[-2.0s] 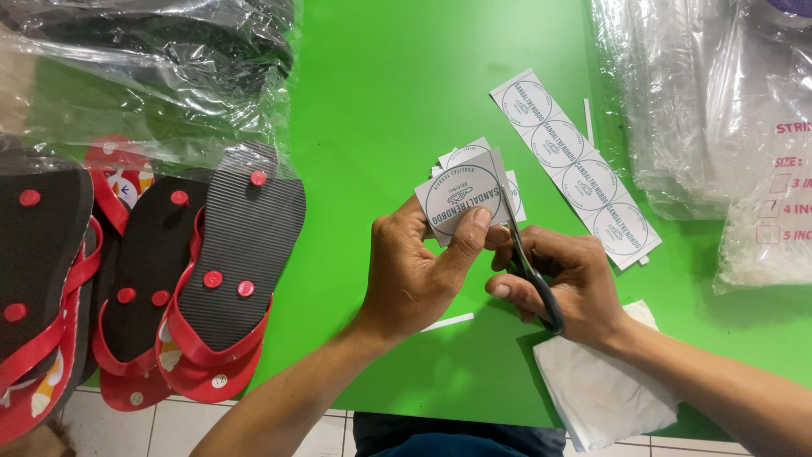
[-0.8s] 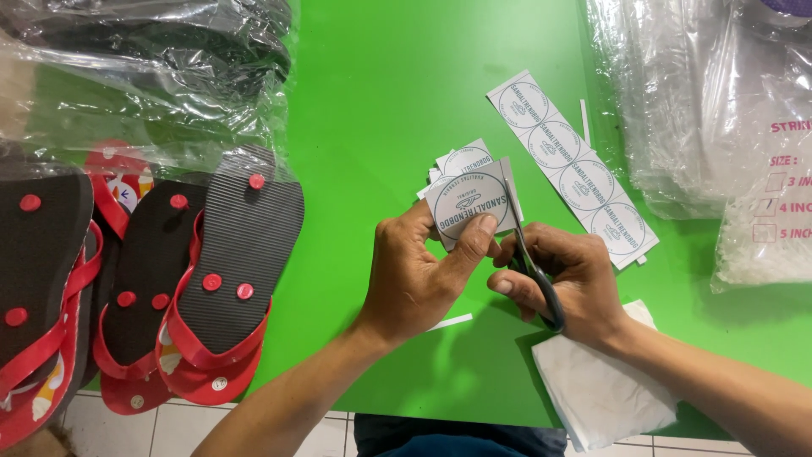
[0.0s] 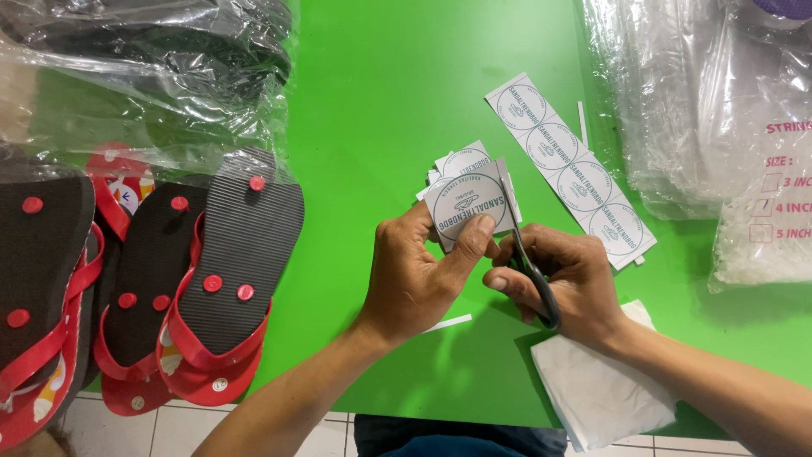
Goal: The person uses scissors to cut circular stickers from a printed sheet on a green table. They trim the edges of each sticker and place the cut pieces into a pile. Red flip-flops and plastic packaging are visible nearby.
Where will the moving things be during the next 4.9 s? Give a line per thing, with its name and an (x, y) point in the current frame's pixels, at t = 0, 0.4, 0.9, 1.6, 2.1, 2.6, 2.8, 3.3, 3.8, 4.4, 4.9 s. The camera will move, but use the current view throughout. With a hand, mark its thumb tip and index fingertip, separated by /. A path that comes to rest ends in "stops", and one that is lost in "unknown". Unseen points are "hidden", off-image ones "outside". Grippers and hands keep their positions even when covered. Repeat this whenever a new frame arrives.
black-handled scissors: (524, 261) (529, 261) (527, 261) (532, 262) (531, 263) (534, 257) (562, 229) (500, 226) (496, 227) (488, 257) (486, 280)
single square sticker with round logo: (469, 207) (474, 210) (474, 211) (481, 214) (481, 214) (447, 189) (437, 176) (421, 159) (414, 158) (452, 173) (469, 180)
left hand: (488, 218)/(488, 238) (493, 221)/(489, 243) (492, 219)/(487, 244) (498, 226)/(490, 259) (496, 223)/(491, 259) (476, 201)/(469, 231) (462, 186)/(444, 215) (435, 173)/(415, 164) (426, 173)/(405, 174) (431, 171)/(430, 177) (458, 183)/(451, 174)
right hand: (490, 276)/(500, 266) (493, 275)/(502, 265) (493, 275)/(503, 265) (497, 273)/(508, 265) (497, 273)/(509, 268) (492, 270)/(503, 254) (514, 240)/(527, 216) (493, 227)/(491, 199) (487, 234)/(486, 207) (514, 257)/(481, 228) (490, 259)/(471, 250)

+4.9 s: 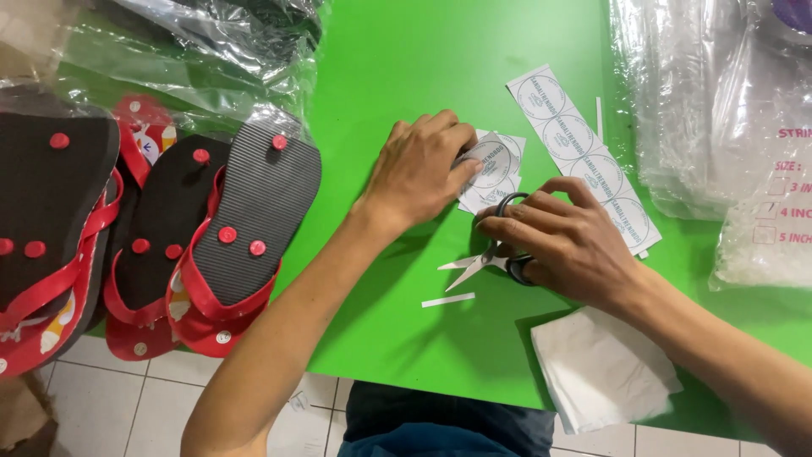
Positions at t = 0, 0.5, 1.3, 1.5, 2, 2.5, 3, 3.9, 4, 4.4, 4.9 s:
black-handled scissors: (495, 258) (536, 267) (522, 179) (529, 163) (527, 161) (518, 160) (514, 166) (509, 227) (511, 249) (501, 281) (465, 400)
pile of cut stickers: (491, 180) (491, 180) (487, 163) (489, 164) (476, 165) (475, 166) (473, 169) (466, 162) (466, 157) (461, 150) (460, 149)
thin white paper trimming: (448, 300) (448, 300) (448, 300) (448, 300) (448, 300) (448, 300) (448, 300) (448, 300) (448, 300) (448, 300) (427, 346)
thin white paper trimming: hidden hidden hidden (497, 146) (497, 146) (497, 146) (497, 146) (492, 168) (494, 191) (477, 260) (469, 302)
left hand: (475, 164)/(469, 155) (476, 156)/(469, 154) (490, 206)/(496, 125) (488, 198)/(495, 133) (465, 207)/(476, 133) (464, 201)/(482, 145) (469, 194)/(479, 137) (455, 185)/(471, 147) (455, 182)/(473, 139) (458, 171)/(482, 149) (455, 171)/(487, 135)
right hand: (501, 238)/(483, 226) (527, 263)/(520, 243) (505, 202)/(518, 152) (504, 202)/(524, 137) (508, 198)/(516, 140) (500, 193)/(511, 144) (503, 196)/(506, 150) (524, 229)/(501, 200) (520, 254)/(500, 224) (495, 300)/(481, 260) (469, 385)/(447, 366)

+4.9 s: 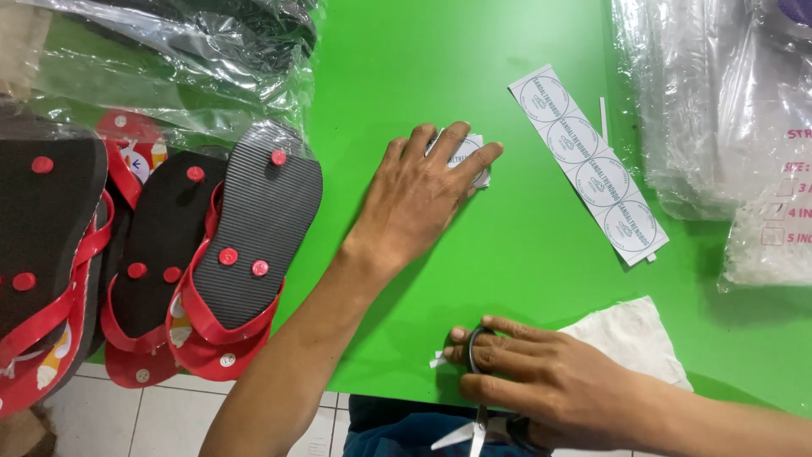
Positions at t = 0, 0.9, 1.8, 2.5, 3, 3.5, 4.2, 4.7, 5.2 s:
black-handled scissors: (483, 421) (592, 145) (620, 115) (635, 102) (634, 103) (628, 107) (700, 118) (581, 206) (581, 214)
strip of four printed stickers: (587, 165) (581, 162) (580, 155) (575, 140) (575, 141) (571, 145) (422, 146) (444, 162) (449, 169)
pile of cut stickers: (464, 159) (473, 170) (468, 184) (456, 176) (462, 178) (463, 167) hidden hidden hidden
thin white paper trimming: (439, 361) (500, 398) stops
thin white paper trimming: (478, 318) (465, 404) stops
left hand: (460, 181)/(492, 143) (472, 196)/(492, 155) (468, 215)/(477, 148) (455, 214)/(454, 138) (455, 207)/(464, 147) (472, 206)/(466, 141) (488, 141)/(508, 141) (514, 154)/(525, 146) (521, 169)/(529, 160)
right hand: (487, 406)/(463, 387) (570, 188)/(602, 135) (593, 151)/(599, 111) (597, 144)/(607, 109) (596, 145)/(602, 110) (589, 150)/(595, 109) (613, 161)/(640, 103) (553, 234)/(545, 202) (556, 240)/(548, 208)

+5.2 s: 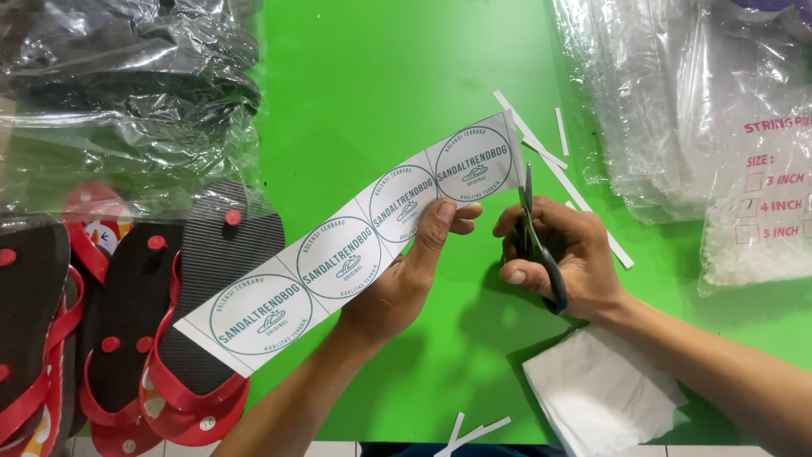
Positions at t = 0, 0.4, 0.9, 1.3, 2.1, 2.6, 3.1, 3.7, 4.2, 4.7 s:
strip of four printed stickers: (370, 228) (375, 231) (376, 231) (376, 231) (377, 231) (377, 230) (377, 229) (377, 231) (377, 231) (387, 231)
left hand: (452, 213)/(466, 198) (456, 213)/(470, 201) (455, 212)/(470, 198) (454, 213)/(469, 200) (454, 212)/(474, 204) (455, 213)/(476, 206) (455, 213)/(474, 204) (455, 213)/(471, 200) (456, 212)/(473, 202) (466, 218)/(485, 213)
right hand: (506, 273)/(503, 235) (508, 271)/(505, 235) (508, 272)/(506, 235) (507, 272)/(504, 234) (507, 269)/(506, 236) (502, 264)/(506, 236) (501, 260)/(509, 239) (499, 253)/(511, 247) (500, 253)/(511, 248) (506, 252)/(513, 240)

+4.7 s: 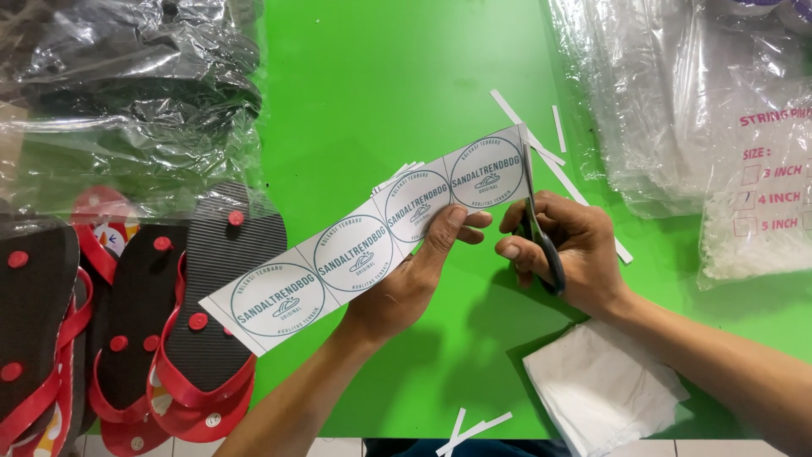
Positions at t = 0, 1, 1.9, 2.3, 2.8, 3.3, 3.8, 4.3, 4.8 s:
black-handled scissors: (534, 225) (538, 223) (540, 223) (540, 223) (540, 222) (558, 204) (578, 198) (514, 248) (505, 260)
strip of four printed stickers: (384, 227) (395, 233) (400, 237) (400, 237) (400, 236) (396, 232) (425, 221) (371, 212) (409, 225)
left hand: (461, 213)/(480, 209) (468, 216)/(488, 221) (474, 218)/(491, 224) (473, 219)/(490, 226) (472, 218)/(488, 224) (474, 214)/(490, 219) (475, 221)/(478, 243) (423, 190)/(448, 206) (461, 212)/(475, 240)
right hand: (503, 247)/(511, 236) (501, 242)/(507, 229) (504, 240)/(507, 226) (503, 238)/(507, 227) (502, 236)/(511, 227) (516, 219)/(521, 208) (525, 210)/(546, 179) (484, 276)/(481, 244) (476, 294)/(475, 267)

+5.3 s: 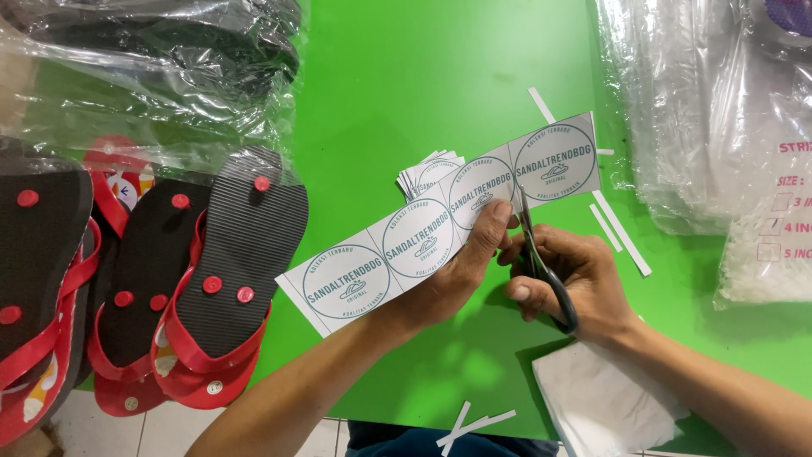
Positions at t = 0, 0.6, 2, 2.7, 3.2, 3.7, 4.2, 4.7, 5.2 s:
strip of four printed stickers: (449, 215) (450, 214) (449, 216) (450, 216) (455, 222) (455, 222) (461, 223) (463, 223) (457, 216)
left hand: (504, 203)/(496, 252) (504, 202)/(488, 256) (509, 207)/(510, 238) (507, 208)/(511, 233) (511, 211)/(511, 244) (512, 208)/(511, 250) (517, 211)/(513, 257) (519, 212)/(519, 252) (528, 220)/(524, 252)

